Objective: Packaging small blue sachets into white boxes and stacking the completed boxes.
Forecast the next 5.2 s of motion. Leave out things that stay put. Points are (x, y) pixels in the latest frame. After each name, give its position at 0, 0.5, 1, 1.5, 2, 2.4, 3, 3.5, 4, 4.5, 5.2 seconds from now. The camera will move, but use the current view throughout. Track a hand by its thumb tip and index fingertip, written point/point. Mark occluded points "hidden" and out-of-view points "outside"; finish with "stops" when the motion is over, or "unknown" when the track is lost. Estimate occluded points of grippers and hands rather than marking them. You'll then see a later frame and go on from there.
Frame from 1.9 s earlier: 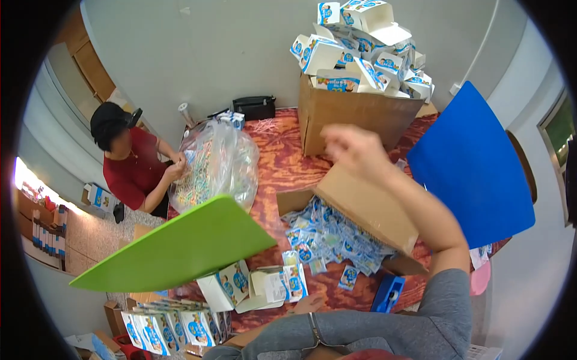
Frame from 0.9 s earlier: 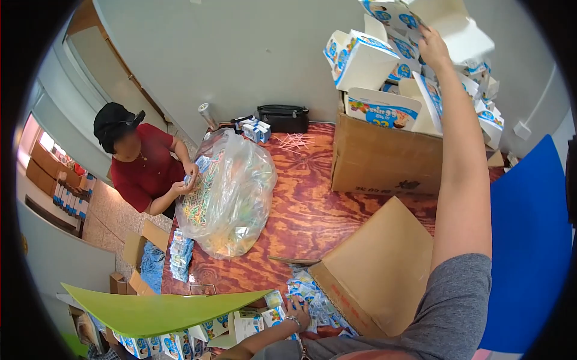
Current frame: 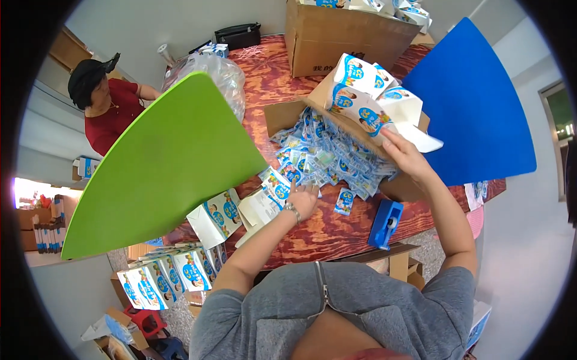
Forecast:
bunch of empty white printed boxes: (377, 101) (338, 146) (346, 229) stops
white printed display box: (216, 218) (216, 218) (216, 218) (216, 218) (216, 218) (216, 218) (216, 218) (216, 218) (216, 218) (218, 222) (202, 225)
white printed display box: (259, 211) (259, 211) (259, 213) (265, 238) (331, 234) (403, 178) (333, 213) (333, 213) hidden hidden hidden
white printed display box: (272, 198) (272, 198) (272, 198) (265, 209) (267, 236) (260, 271) (254, 277) (252, 294) (263, 258) (262, 267) (262, 267)
white printed display box: (279, 185) (279, 185) (279, 185) (279, 185) (279, 185) (279, 185) (279, 185) (308, 183) (327, 188) (312, 189) (312, 194)
left hand: (314, 203)/(313, 187) (290, 245)/(291, 234) (269, 255)/(270, 252) (262, 234)/(247, 230) (256, 241)/(254, 241) (250, 271)/(248, 272) (254, 270)/(249, 266) (265, 277)/(252, 271) (266, 201)/(249, 197) (244, 216)/(236, 202) (178, 223)/(175, 218)
right hand: (386, 139)/(384, 127) (387, 162)/(388, 143) (265, 196)/(256, 196) (311, 222)/(311, 220) (343, 224)/(347, 223) (407, 161)/(411, 149) (300, 186)/(300, 176) (341, 186)/(339, 169) (328, 206)/(342, 193) (310, 208)/(329, 196) (316, 208)/(332, 195)

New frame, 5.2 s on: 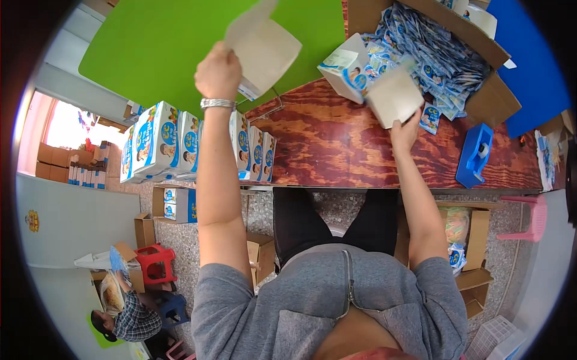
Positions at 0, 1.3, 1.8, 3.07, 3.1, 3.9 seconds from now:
white printed display box: (261, 56) (270, 90) stops
white printed display box: (347, 70) (347, 70) (315, 69) (287, 117) stops
white printed display box: (394, 97) (364, 106) (389, 122) (334, 95) stops
stack of blue sachets: hidden hidden hidden (431, 110) (430, 114) (370, 133)
left hand: (231, 52)/(230, 51) (204, 80)/(184, 57) (318, 95)/(321, 90) (302, 160)/(302, 145) (313, 164)/(314, 150) (360, 169)/(363, 156)
right hand: (398, 118)/(417, 105) (369, 133)/(394, 119) (385, 145)/(399, 130) (416, 112)/(427, 102) (420, 114)/(432, 103) (382, 133)/(382, 119)

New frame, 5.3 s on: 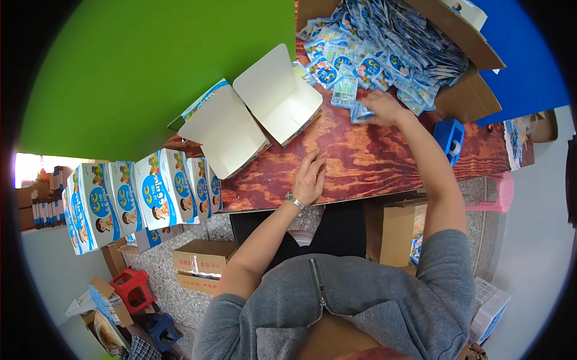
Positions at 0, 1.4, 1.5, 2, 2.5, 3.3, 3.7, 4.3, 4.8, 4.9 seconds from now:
stack of blue sachets: (362, 112) (329, 178) (330, 178) (330, 177) (330, 177) (332, 177) (331, 176) (333, 170) (338, 179) (338, 179)
small bunch of blue sachets: hidden hidden hidden (387, 149) (385, 112) (359, 143) (339, 111) hidden hidden hidden
left hand: (323, 169)/(324, 156) (321, 186)/(320, 174) (321, 186)/(320, 173) (323, 183)/(321, 173) (323, 184)/(321, 172) (323, 184)/(323, 172) (324, 184)/(322, 173) (331, 180)/(324, 156) (327, 190)/(333, 168) (325, 190)/(333, 168)
right hand: (371, 122)/(362, 106) (330, 111)/(327, 92) (346, 132)/(339, 113) (382, 142)/(393, 136) (378, 118)/(389, 114) (361, 147)/(354, 125) (337, 118)/(347, 91) (334, 162)/(332, 149) (308, 81)/(305, 61) (303, 84)/(300, 64)

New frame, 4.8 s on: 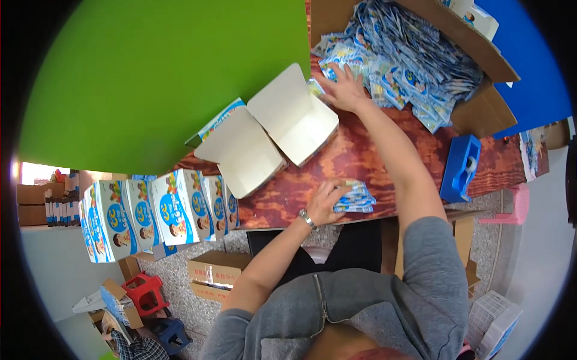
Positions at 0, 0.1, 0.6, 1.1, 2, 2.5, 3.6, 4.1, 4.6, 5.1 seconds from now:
small bunch of blue sachets: hidden hidden hidden hidden (361, 106) (374, 161) (366, 152) (374, 122) (369, 135) (357, 178)
right hand: (324, 99)/(321, 78) (319, 101)/(316, 81) (381, 160)/(386, 138) (380, 151)/(385, 129) (363, 112)/(363, 98) (375, 161)/(374, 145) (369, 163)/(370, 134) (371, 128)/(378, 105) (370, 146)/(372, 120) (360, 199)/(356, 164)

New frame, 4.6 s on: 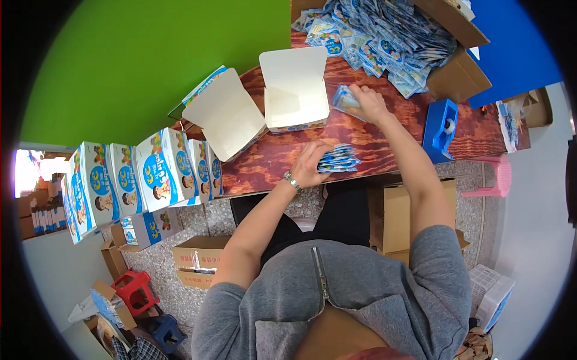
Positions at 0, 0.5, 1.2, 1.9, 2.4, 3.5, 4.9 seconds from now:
white printed display box: (296, 94) (296, 94) (294, 91) (285, 83) (276, 72) stops
stack of blue sachets: (338, 159) (340, 157) (343, 129) (286, 81) stops
stack of blue sachets: hidden hidden hidden hidden hidden (358, 137) (328, 141)
small bunch of blue sachets: (348, 102) (338, 139) hidden hidden hidden hidden hidden
left hand: (330, 170)/(333, 148) (333, 172)/(333, 146) (285, 132)/(287, 122) (299, 125)/(301, 119) (285, 111)/(287, 110) (338, 154)/(343, 136) (325, 160)/(310, 123)
right hand: (349, 112)/(350, 87) (344, 158)/(337, 126) (338, 146)/(341, 101) (312, 82)/(313, 62) (377, 70)/(372, 64) (366, 138)/(361, 128) (339, 148)/(336, 122)

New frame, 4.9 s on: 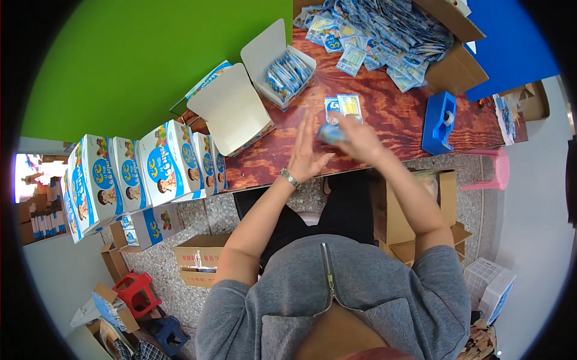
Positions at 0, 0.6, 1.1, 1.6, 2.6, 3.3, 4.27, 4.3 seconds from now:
stack of blue sachets: (331, 133) (328, 149) (327, 152) (327, 154) (331, 152) stops
small bunch of blue sachets: (349, 107) (348, 108) (347, 110) (316, 130) (321, 124) hidden hidden hidden
left hand: (329, 153)/(313, 116) (321, 158)/(320, 143) (321, 160)/(318, 147) (320, 160)/(319, 148) (322, 162)/(322, 148) (323, 156)/(323, 143) (326, 163)/(323, 139) (326, 162)/(323, 139)
right hand: (342, 140)/(339, 115) (343, 111)/(359, 102) (341, 112)/(341, 103) (320, 121)/(308, 119) (335, 127)/(323, 104) (334, 75)/(334, 59) (369, 89)/(370, 80) (361, 95)/(360, 86)

